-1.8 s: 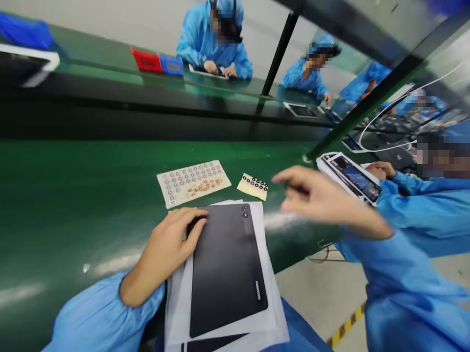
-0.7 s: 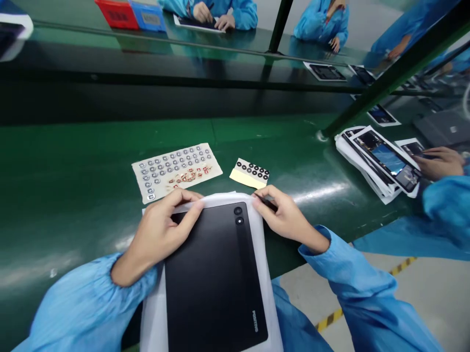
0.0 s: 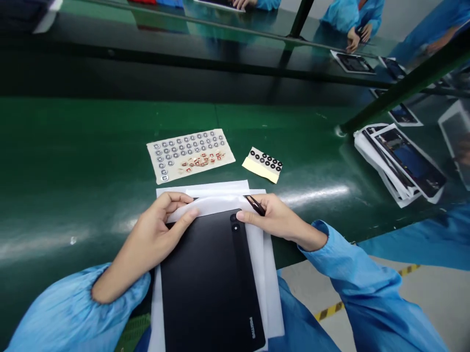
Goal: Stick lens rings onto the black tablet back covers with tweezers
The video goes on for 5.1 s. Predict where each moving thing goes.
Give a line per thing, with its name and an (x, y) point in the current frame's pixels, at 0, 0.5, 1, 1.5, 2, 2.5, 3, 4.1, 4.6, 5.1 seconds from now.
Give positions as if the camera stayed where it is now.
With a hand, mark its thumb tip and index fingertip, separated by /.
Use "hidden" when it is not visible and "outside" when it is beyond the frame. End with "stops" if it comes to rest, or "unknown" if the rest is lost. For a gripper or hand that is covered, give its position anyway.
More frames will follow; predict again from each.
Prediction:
black tablet back cover with white liner: (210, 284) (207, 289) (209, 287) (211, 290) (214, 294) (214, 295) (214, 294) (217, 268) outside (17, 251)
black tweezers: (256, 205) (246, 205) (252, 204) (249, 207) (251, 211) (248, 209) (249, 212) (262, 212) (266, 210) (255, 215)
left hand: (197, 212)/(191, 203) (202, 219)/(197, 204) (199, 217)/(194, 204) (200, 216)/(195, 203) (199, 215)/(194, 203) (200, 216)/(195, 203) (199, 216)/(194, 203) (165, 279)/(177, 240) outside unknown
right hand: (236, 218)/(243, 221) (228, 225)/(248, 225) (233, 211)/(243, 222) (229, 224)/(242, 225) (234, 234)/(237, 226) (231, 219)/(240, 226) (230, 229)/(236, 227) (240, 233)/(238, 225) (254, 210)/(244, 207) (260, 218)/(255, 211)

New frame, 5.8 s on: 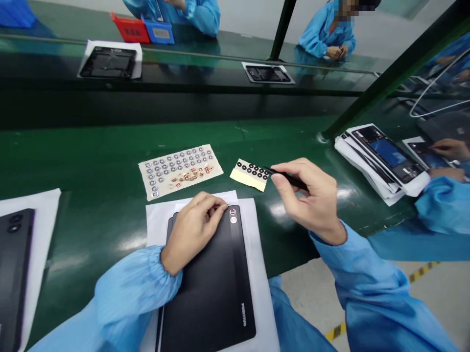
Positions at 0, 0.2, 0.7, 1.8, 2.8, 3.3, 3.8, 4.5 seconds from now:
black tweezers: (288, 178) (244, 215) (241, 215) (242, 215) (253, 201) (239, 177) (276, 158) (231, 250)
small yellow sheet of black lens rings: (250, 174) (250, 174) (250, 174) (250, 174) (246, 176) (239, 186) (247, 187) (244, 185)
left hand: (227, 209)/(229, 211) (227, 211)/(232, 210) (230, 213)/(234, 211) (231, 215)/(236, 212) (227, 175)/(225, 185) (236, 182)/(242, 180) (232, 179)/(237, 182) (205, 226)/(207, 211)
right hand: (264, 194)/(258, 186) (249, 217)/(246, 213) (245, 216)/(245, 214) (248, 224)/(243, 216) (261, 193)/(258, 195) (236, 177)/(231, 176) (259, 158)/(260, 159) (238, 234)/(232, 224)

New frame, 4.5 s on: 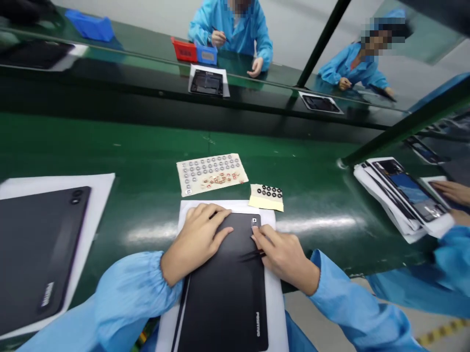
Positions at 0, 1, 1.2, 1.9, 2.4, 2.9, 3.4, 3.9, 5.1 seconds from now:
black tablet back cover with white liner: (224, 284) (224, 284) (224, 284) (224, 284) (224, 284) (224, 284) (231, 276) (234, 270) (239, 267)
black tweezers: (253, 255) (188, 184) (202, 186) (264, 242) (268, 238) (274, 222) (283, 207) stops
left hand: (232, 227)/(234, 214) (180, 192)/(192, 192) (178, 192)/(193, 186) (229, 212)/(229, 206) (233, 208)/(231, 208) (237, 208)/(235, 209) (239, 204)/(235, 210) (241, 206)/(239, 208) unknown
right hand: (262, 241)/(255, 230) (187, 193)/(195, 188) (194, 195)/(203, 191) (269, 235)/(256, 224) (274, 226)/(255, 224) (273, 219)/(269, 215) (265, 211)/(260, 208) (261, 216)/(260, 214) (264, 218)/(260, 209)

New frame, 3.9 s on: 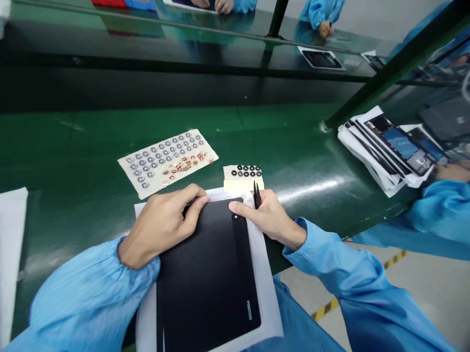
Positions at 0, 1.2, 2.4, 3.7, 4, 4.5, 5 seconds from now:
black tablet back cover with white liner: (208, 274) (209, 273) outside stops
black tweezers: (256, 196) (257, 194) (235, 225) (234, 216) (236, 212) (243, 206) (248, 201)
right hand: (230, 208)/(232, 204) (234, 210)/(232, 198) (243, 231)/(240, 223) (239, 219)/(240, 215) (240, 214)/(241, 211) (244, 225)/(239, 219) (262, 191)/(256, 189)

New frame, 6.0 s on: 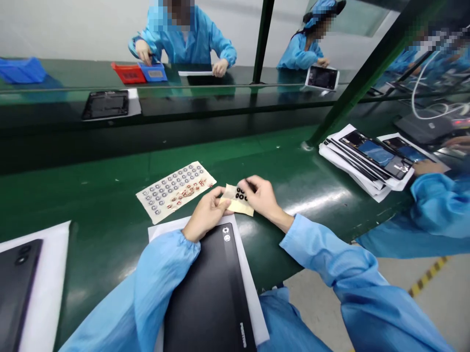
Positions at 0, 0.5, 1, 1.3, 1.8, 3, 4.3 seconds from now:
black tweezers: (251, 186) (237, 257) (205, 224) (149, 210) (225, 224) (236, 248) (231, 225)
left hand: (238, 198)/(233, 195) (198, 230)/(199, 221) (146, 213)/(156, 204) (151, 215)/(157, 215) (149, 209)/(154, 201) (201, 229)/(197, 210) (190, 220)/(190, 217)
right hand: (240, 183)/(240, 188) (238, 243)/(228, 240) (194, 228)/(195, 233) (159, 212)/(158, 209) (221, 222)/(216, 225) (229, 241)/(223, 231) (214, 242)/(217, 233)

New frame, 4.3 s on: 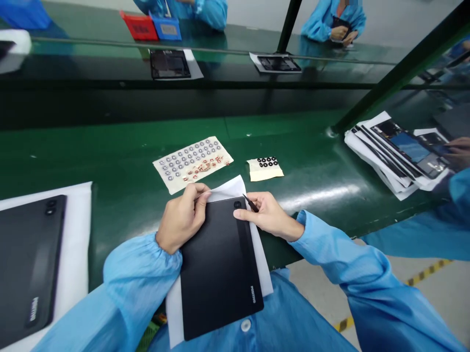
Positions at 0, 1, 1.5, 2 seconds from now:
black tablet back cover with white liner: (220, 266) (203, 275) hidden hidden
black tweezers: (250, 203) (259, 213) (333, 196) (407, 193)
left hand: (208, 195)/(208, 192) (169, 252)/(179, 244) unknown
right hand: (234, 218)/(235, 210) (238, 222)/(238, 220) (317, 190)/(308, 202) (399, 191)/(400, 192)

